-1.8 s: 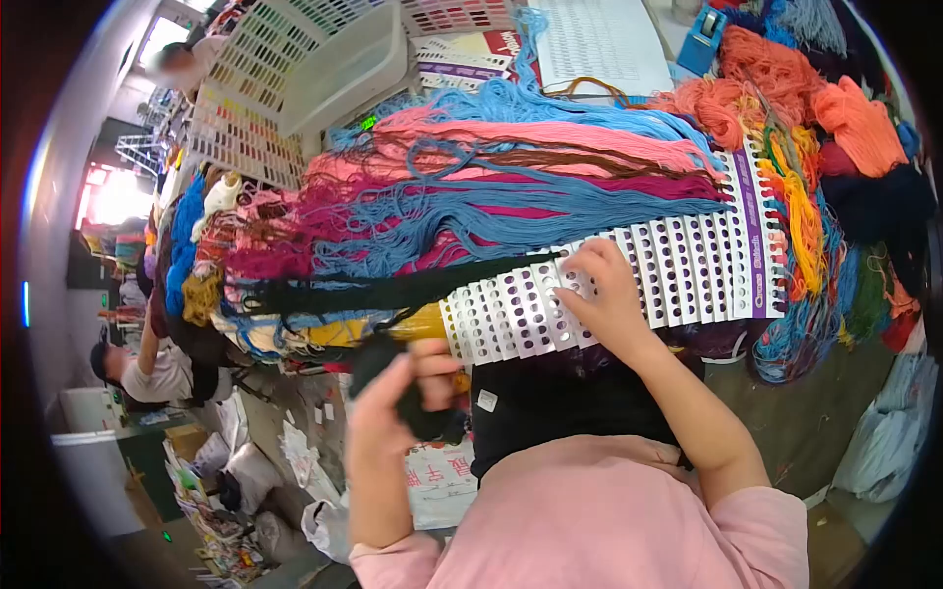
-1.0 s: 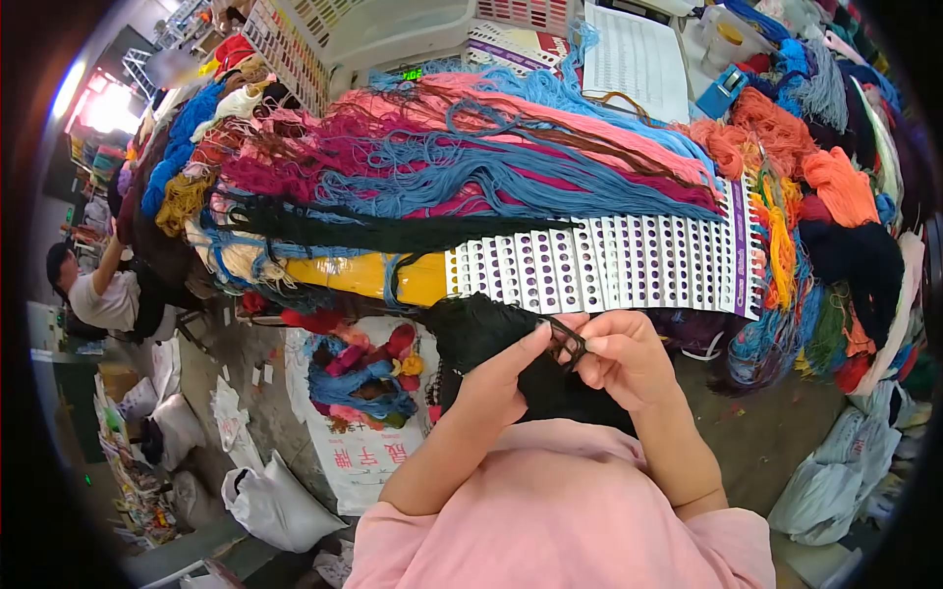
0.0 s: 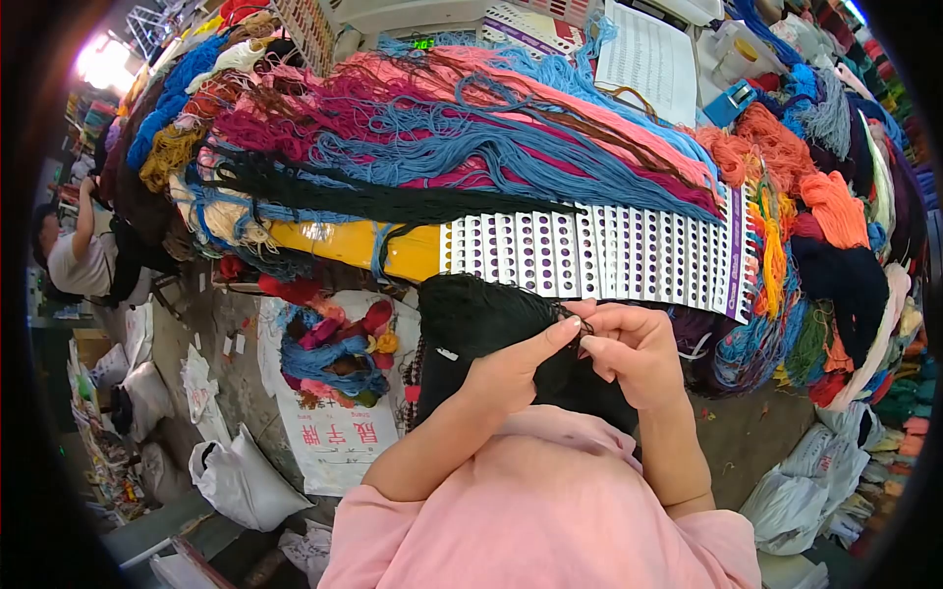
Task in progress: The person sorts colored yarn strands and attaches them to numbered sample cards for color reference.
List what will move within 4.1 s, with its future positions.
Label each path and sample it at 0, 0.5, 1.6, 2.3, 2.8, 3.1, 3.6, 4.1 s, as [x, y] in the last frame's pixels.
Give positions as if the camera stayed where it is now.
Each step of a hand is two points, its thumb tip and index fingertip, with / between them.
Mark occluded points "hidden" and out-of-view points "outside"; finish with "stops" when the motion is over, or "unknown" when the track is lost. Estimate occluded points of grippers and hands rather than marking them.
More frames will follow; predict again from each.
black yarn skein: [479, 315] [487, 316] [457, 298] [536, 215] [542, 207] [553, 197] [310, 213] [545, 280]
black yarn strand: [579, 327] [591, 326] [628, 289] [710, 209] [704, 211] [691, 213] [432, 198] hidden
left hand: [564, 321]/[583, 311] [556, 323]/[578, 315] [417, 268]/[419, 264] [600, 227]/[597, 243] [592, 213]/[597, 228] [592, 202]/[603, 205] [263, 126]/[272, 128] [587, 265]/[606, 268]
right hand: [593, 339]/[583, 329] [607, 343]/[601, 338] [736, 300]/[739, 291] [629, 226]/[633, 218] [621, 235]/[626, 214] [634, 220]/[628, 211] [606, 233]/[618, 203] [606, 291]/[599, 294]

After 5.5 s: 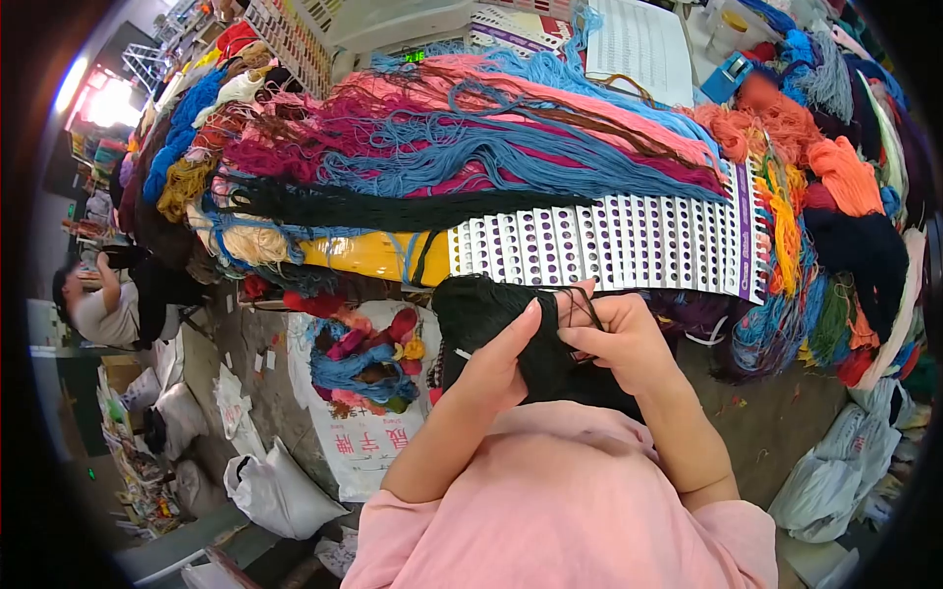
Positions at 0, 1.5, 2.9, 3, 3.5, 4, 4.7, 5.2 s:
black yarn skein: [489, 317] [462, 256] [506, 217] [415, 219] [412, 175] [375, 181] [377, 185] [470, 243]
black yarn strand: [584, 306] hidden [663, 208] [498, 193] hidden hidden hidden hidden
left hand: [530, 298]/[583, 294] [465, 212]/[480, 207] [508, 164]/[504, 184] [390, 141]/[387, 153] [355, 134]/[368, 116] [312, 169]/[309, 146] [312, 170]/[302, 151] [471, 207]/[499, 207]
right hand: [571, 329]/[560, 329] [820, 210]/[814, 202] [626, 220]/[635, 193] [624, 219]/[633, 193] [513, 313]/[492, 270] [441, 406]/[404, 386] [448, 466]/[396, 437] [537, 286]/[540, 248]

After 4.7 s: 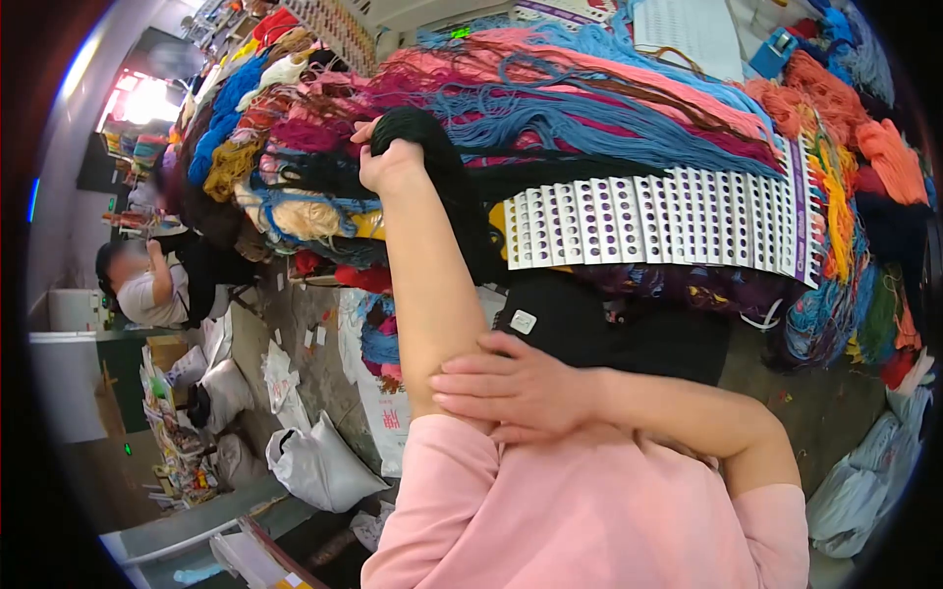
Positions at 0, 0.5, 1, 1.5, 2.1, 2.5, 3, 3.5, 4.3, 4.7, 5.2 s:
black yarn skein: [430, 155] [527, 206] [593, 265] [581, 268] [575, 277] [572, 279] [571, 292] [570, 298] [588, 277] [510, 256] [603, 159]
black yarn strand: hidden hidden [663, 264] [662, 276] [664, 276] [664, 287] [669, 277] [664, 294] [678, 296] [726, 239] [800, 180]
left hand: [363, 141]/[352, 124] [528, 169]/[557, 171] [637, 255]/[669, 250] [633, 260]/[671, 266] [656, 281]/[670, 268] [651, 276]/[672, 275] [615, 280]/[660, 271] [620, 289]/[666, 274] [652, 291]/[667, 281] [447, 218]/[440, 222] [661, 160]/[664, 173]
right hand: [496, 438]/[445, 405] [596, 252]/[599, 212] [687, 282]/[674, 286] [695, 283]/[677, 287] [681, 297]/[668, 301] [683, 299]/[668, 302] [684, 296]/[668, 304] [669, 313]/[649, 303] [686, 312]/[683, 309] [862, 256]/[858, 244] [734, 176]/[733, 176]

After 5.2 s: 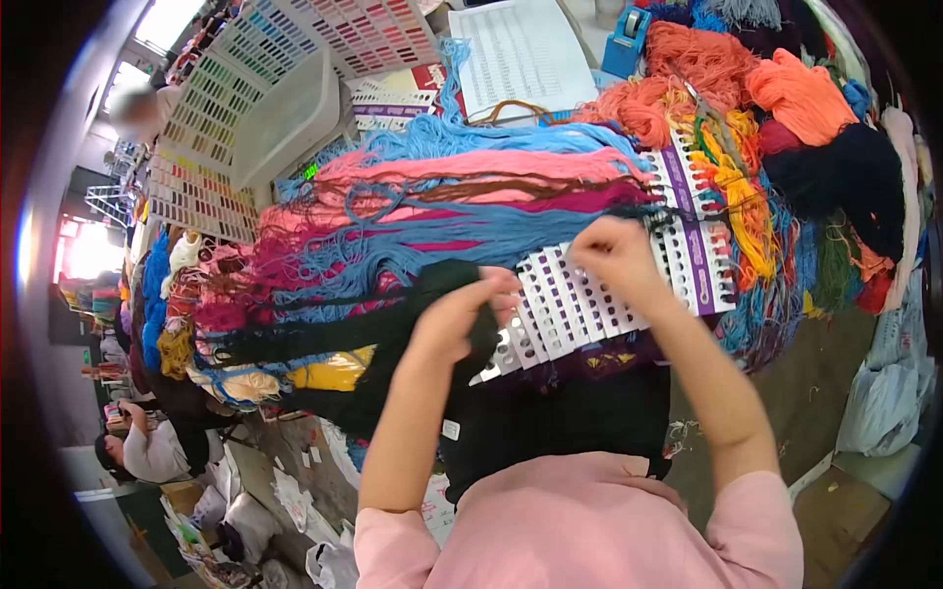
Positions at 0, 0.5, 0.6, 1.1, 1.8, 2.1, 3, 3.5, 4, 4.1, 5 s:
black yarn skein: [435, 302] [465, 286] [466, 286] [473, 287] [425, 391] [430, 411] [414, 444] [416, 452] [416, 452] [415, 453] [400, 421]
black yarn strand: [670, 215] [641, 219] [642, 223] [660, 234] hidden hidden hidden hidden hidden hidden hidden
black yarn strand: hidden hidden hidden hidden hidden hidden [491, 437] [487, 444] [484, 441] [488, 442] [523, 411]
left hand: [494, 277]/[507, 281] [543, 262]/[550, 280] [544, 261]/[552, 280] [541, 275]/[548, 280] [423, 362]/[465, 343] [460, 390]/[515, 368] [468, 439]/[497, 415] [459, 447]/[496, 427] [460, 450]/[496, 412] [458, 450]/[494, 413] [350, 405]/[357, 426]
right hand: [584, 252]/[584, 251] [561, 294]/[556, 260] [560, 288]/[557, 257] [568, 263]/[564, 246] [550, 320]/[556, 308] [520, 398]/[512, 400] [514, 448]/[503, 452] [500, 458]/[493, 453] [485, 457]/[478, 455] [491, 457]/[483, 457] [713, 371]/[706, 354]

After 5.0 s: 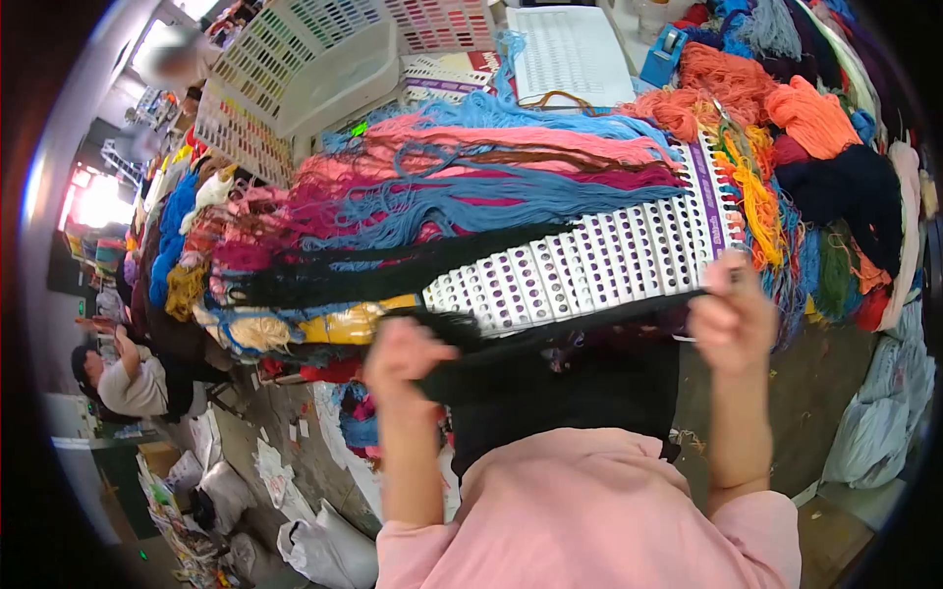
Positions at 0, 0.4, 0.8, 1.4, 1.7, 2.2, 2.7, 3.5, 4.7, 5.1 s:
black yarn skein: [439, 350] [465, 310] [524, 236] [523, 217] [539, 229] [413, 340] [481, 334] [466, 359] stops
black yarn strand: [582, 321] [667, 249] [713, 205] [700, 209] [700, 213] hidden hidden hidden hidden hidden
black yarn strand: hidden hidden hidden hidden hidden hidden [557, 325] [560, 345] [563, 353] [575, 340]
left hand: [390, 329]/[392, 351] [465, 250]/[483, 244] [596, 227]/[598, 239] [562, 211]/[575, 209] [577, 225]/[577, 231] [370, 275]/[396, 270] [522, 311]/[569, 306] [532, 347]/[563, 334] [531, 345]/[570, 335] [543, 354]/[566, 343]
right hand: [744, 289]/[738, 274] [758, 179]/[751, 178] [616, 239]/[618, 215] [618, 233]/[616, 219] [613, 232]/[618, 211] [604, 244]/[610, 219] [584, 330]/[575, 336] [586, 350]/[574, 354] [585, 348]/[576, 341] [592, 345]/[589, 339]

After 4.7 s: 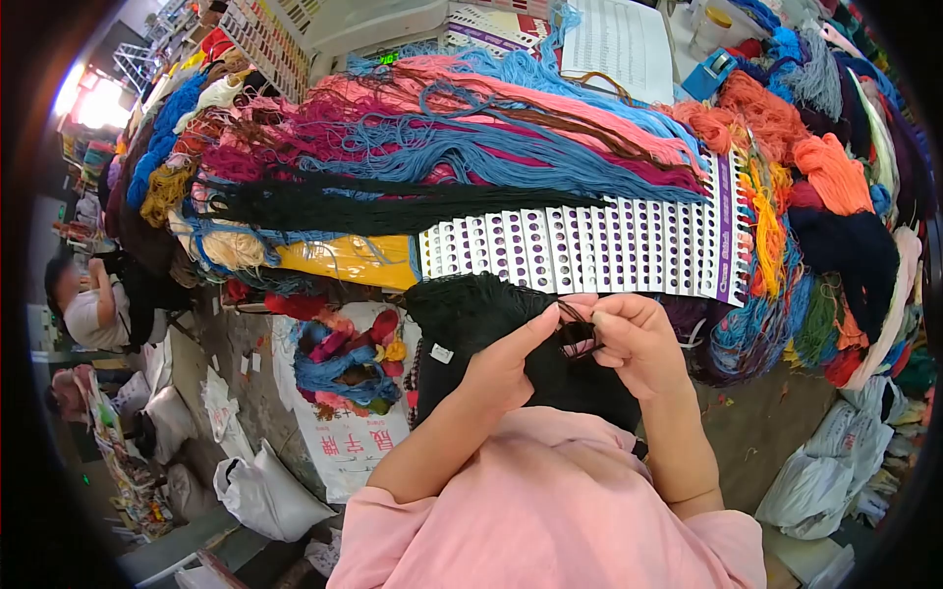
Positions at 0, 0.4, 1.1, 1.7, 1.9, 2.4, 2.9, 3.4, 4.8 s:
black yarn skein: [471, 312] [477, 308] [538, 197] [566, 200] [565, 194] [516, 221] [512, 271] [483, 308] [473, 330]
black yarn strand: [578, 324] [591, 312] [748, 220] [731, 219] [728, 218] [663, 213] hidden hidden hidden
black yarn strand: hidden hidden hidden hidden hidden hidden hidden [583, 298] [576, 326]
left hand: [545, 308]/[586, 306] [554, 321]/[578, 315] [612, 202]/[612, 212] [633, 210]/[635, 222] [620, 194]/[625, 200] [536, 165]/[529, 182] [525, 237]/[552, 240] [542, 283]/[594, 293] [546, 330]/[575, 313]
right hand: [602, 323]/[593, 313] [609, 321]/[608, 315] [677, 205]/[676, 204] [644, 227]/[651, 206] [652, 221]/[656, 210] [642, 223]/[655, 198] [640, 244]/[649, 237] [615, 308]/[605, 313] [586, 348]/[577, 345]

